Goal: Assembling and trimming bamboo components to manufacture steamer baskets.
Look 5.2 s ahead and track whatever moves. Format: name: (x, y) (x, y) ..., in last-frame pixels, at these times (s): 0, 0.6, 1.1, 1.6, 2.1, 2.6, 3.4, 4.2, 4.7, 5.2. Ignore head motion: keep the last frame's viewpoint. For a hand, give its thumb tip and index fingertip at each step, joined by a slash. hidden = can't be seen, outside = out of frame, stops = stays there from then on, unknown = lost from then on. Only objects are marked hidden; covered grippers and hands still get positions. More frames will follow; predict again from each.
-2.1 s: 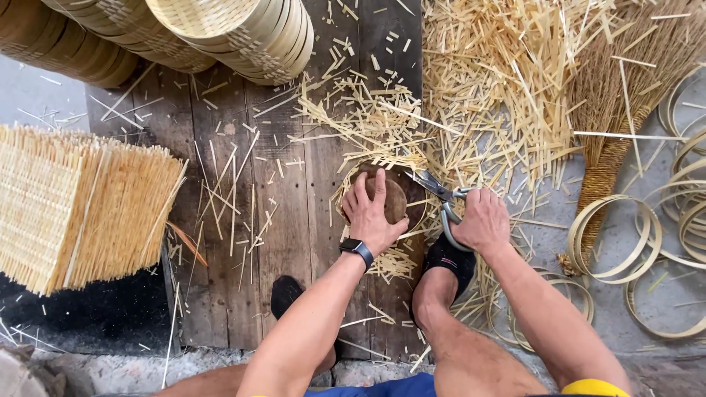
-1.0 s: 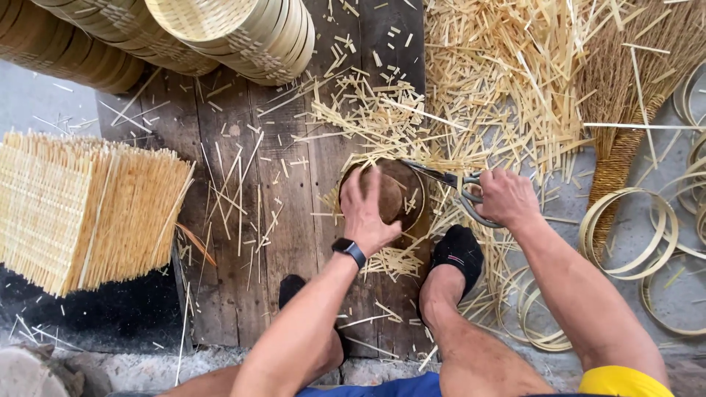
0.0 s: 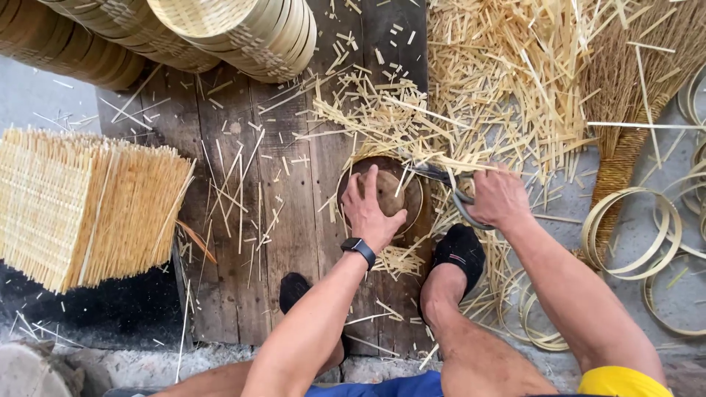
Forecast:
large metal scissors: (450, 179) (442, 177) (443, 176) (440, 180) (523, 153) stops
round dark wooden mold: (383, 197) (386, 198) (389, 199) (390, 204) (388, 204) (396, 217) (395, 209) (400, 194) (409, 191) (459, 226)
round woven bamboo basket: (382, 198) (386, 198) (389, 199) (390, 204) (388, 204) (396, 215) (395, 209) (390, 181) (403, 179) (362, 184)
left hand: (402, 215)/(372, 165) (406, 218)/(384, 167) (403, 224)/(397, 172) (387, 242)/(414, 197) (376, 172)/(366, 158) (402, 172)/(394, 169) (359, 204)/(354, 202) (364, 212)/(360, 200) (384, 177)/(385, 168) (348, 165)/(337, 157)
right hand: (461, 196)/(480, 178) (462, 197)/(477, 171) (463, 192)/(477, 176) (454, 199)/(477, 178) (504, 195)/(546, 183) (428, 201)/(431, 203) (433, 212)/(435, 216) (418, 205)/(429, 193) (403, 212)/(425, 190) (497, 240)/(470, 218)

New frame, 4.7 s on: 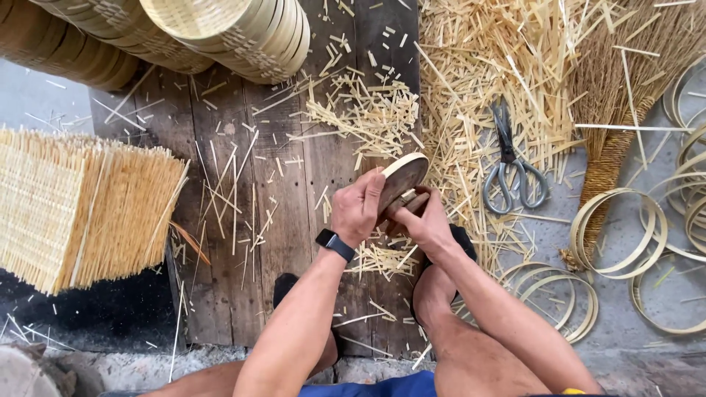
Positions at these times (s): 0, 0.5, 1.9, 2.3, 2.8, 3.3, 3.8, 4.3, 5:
round dark wooden mold: (402, 192) (450, 228) (412, 214) (387, 195) (379, 188) (380, 185) (391, 184) hidden hidden
round woven bamboo basket: (395, 180) (354, 185) outside outside stops
woven bamboo mat: (36, 210) (36, 210) (36, 210) (36, 210) (2, 206) (18, 208) outside (377, 189) (370, 188)
left hand: (376, 177)/(378, 169) (342, 166)/(330, 158) (218, 22)/(224, 10) (193, 139)/(123, 87) (70, 221)/(50, 220) (113, 221)/(70, 212) outside (362, 247)/(363, 225) (327, 190)/(314, 173)
right hand: (395, 213)/(417, 192) (487, 241)/(461, 220) (449, 212)/(440, 217) (422, 207)/(410, 211) (422, 207)/(412, 218) (424, 207)/(414, 217) (445, 204)/(439, 201) (421, 195)/(425, 193) (539, 201)/(559, 198)

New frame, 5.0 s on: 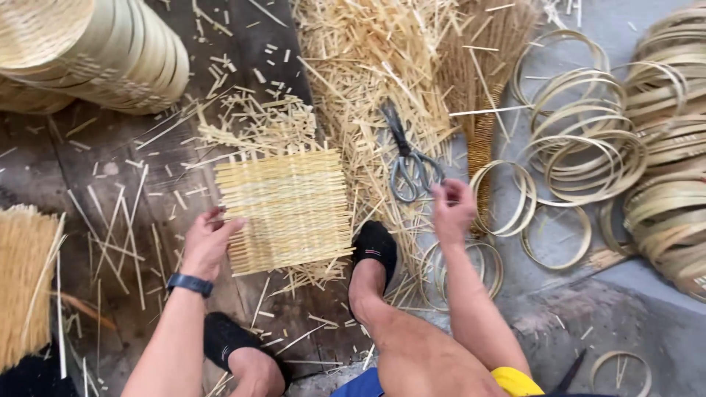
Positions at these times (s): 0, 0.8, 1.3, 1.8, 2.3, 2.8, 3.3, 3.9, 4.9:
thin bamboo ring: (509, 198) (535, 202) (355, 209) (349, 279) (346, 274) (322, 231) (320, 219) (302, 217) (299, 210)
left hand: (240, 223)/(222, 209) (230, 206)/(202, 188) (286, 188)/(300, 192) (289, 199)/(314, 225) (283, 193)/(313, 230) (258, 201)/(270, 217) (248, 205)/(255, 224) (245, 219)/(241, 214) (259, 226)/(252, 220)
right hand: (430, 190)/(444, 185) (512, 209)/(522, 198) (425, 215)/(410, 197) (332, 224)/(323, 213) (321, 222)/(314, 208) (371, 183)/(369, 205) (372, 169)/(378, 196) (338, 202)/(346, 196) (337, 195)/(341, 189)

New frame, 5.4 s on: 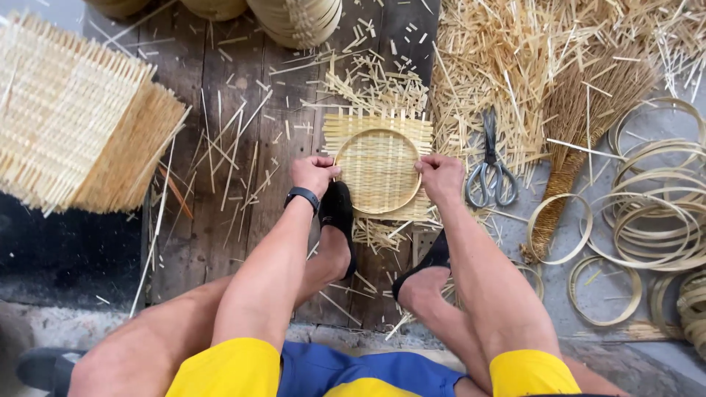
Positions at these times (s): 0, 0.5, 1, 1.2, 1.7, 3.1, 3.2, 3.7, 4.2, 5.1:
large metal scissors: (490, 159) (490, 159) (490, 159) (490, 159) (490, 159) (484, 172) (485, 175) (444, 186) (438, 171) (438, 173)
round dark wooden mold: hidden hidden hidden hidden hidden (383, 163) (379, 168) (378, 177) stops
left hand: (338, 170)/(332, 164) (339, 173)/(333, 165) (376, 136)/(377, 132) (376, 132)/(377, 131) (372, 140)/(371, 141) (394, 185)/(370, 144) (398, 182)/(376, 137) (395, 199)/(382, 148) (392, 200)/(386, 148) (400, 196)/(376, 142)
right hand: (418, 165)/(424, 161) (420, 168)/(425, 162) (351, 216)/(348, 177) (351, 212)/(350, 175) (376, 185)/(369, 154) (472, 207)/(490, 196) (472, 209)/(481, 207) (443, 204)/(461, 189) (441, 185)/(459, 178) (445, 187)/(458, 177)

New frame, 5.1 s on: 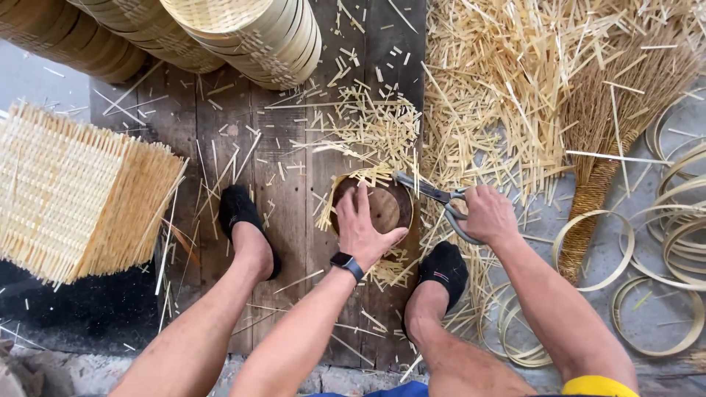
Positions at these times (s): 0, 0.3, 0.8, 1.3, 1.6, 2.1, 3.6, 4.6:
large metal scissors: (443, 197) (435, 195) (448, 196) (453, 181) (436, 189) (444, 187) (509, 181) (500, 162)
round dark wooden mold: (373, 211) (374, 208) (375, 206) (375, 202) (377, 207) (378, 201) (379, 202) (388, 204)
thin bamboo ring: (373, 211) (374, 208) (375, 206) (375, 202) (377, 207) (378, 201) (379, 202) (388, 204)
left hand: (399, 230)/(364, 178) (393, 233)/(380, 181) (388, 235)/(392, 184) (392, 234)/(388, 180) (390, 237)/(400, 190) (395, 227)/(393, 177) (393, 225)/(388, 179) (372, 165)/(367, 160)
right hand: (455, 211)/(470, 197) (450, 204)/(464, 192) (453, 205)/(471, 199) (473, 198)/(481, 192) (441, 205)/(469, 186) (446, 205)/(473, 189) (495, 201)/(517, 209) (493, 193)/(522, 179)

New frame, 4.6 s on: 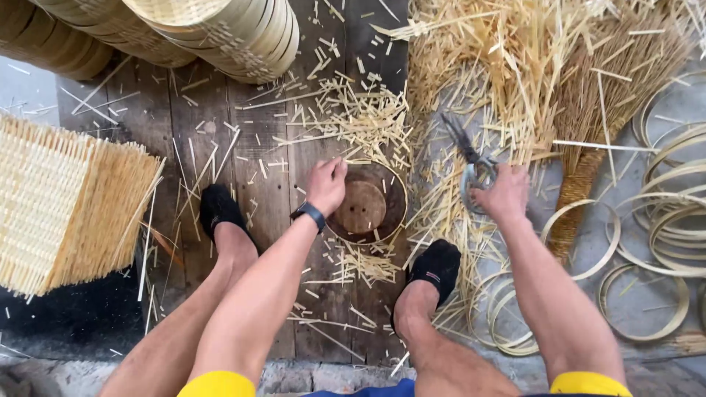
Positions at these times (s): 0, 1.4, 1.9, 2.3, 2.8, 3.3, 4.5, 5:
large metal scissors: (471, 157) (449, 163) stops
round dark wooden mold: (365, 202) (374, 200) (365, 194) (368, 210) (386, 217) (431, 210) (386, 207) (345, 194)
woven bamboo mat: hidden hidden hidden hidden (340, 205) (328, 184) outside outside
thin bamboo ring: (365, 202) (375, 201) (364, 194) (360, 197) (342, 204) (330, 183) outside outside
woven bamboo mat: (33, 204) (33, 204) (33, 204) (33, 204) (33, 204) (33, 204) (33, 204) outside
left hand: (346, 164)/(341, 158) (340, 210)/(337, 207) (340, 215)/(342, 209) (348, 198)/(344, 185) (305, 178)/(321, 184) (315, 221)/(320, 199) (180, 11)/outside (110, 160)/(62, 118)
right hand: (469, 185)/(497, 170) (411, 220)/(406, 219) (399, 209)/(407, 201) (353, 237)/(391, 191) (388, 241)/(407, 187) (463, 218)/(445, 201) (440, 207)/(416, 219) (379, 214)/(376, 228)

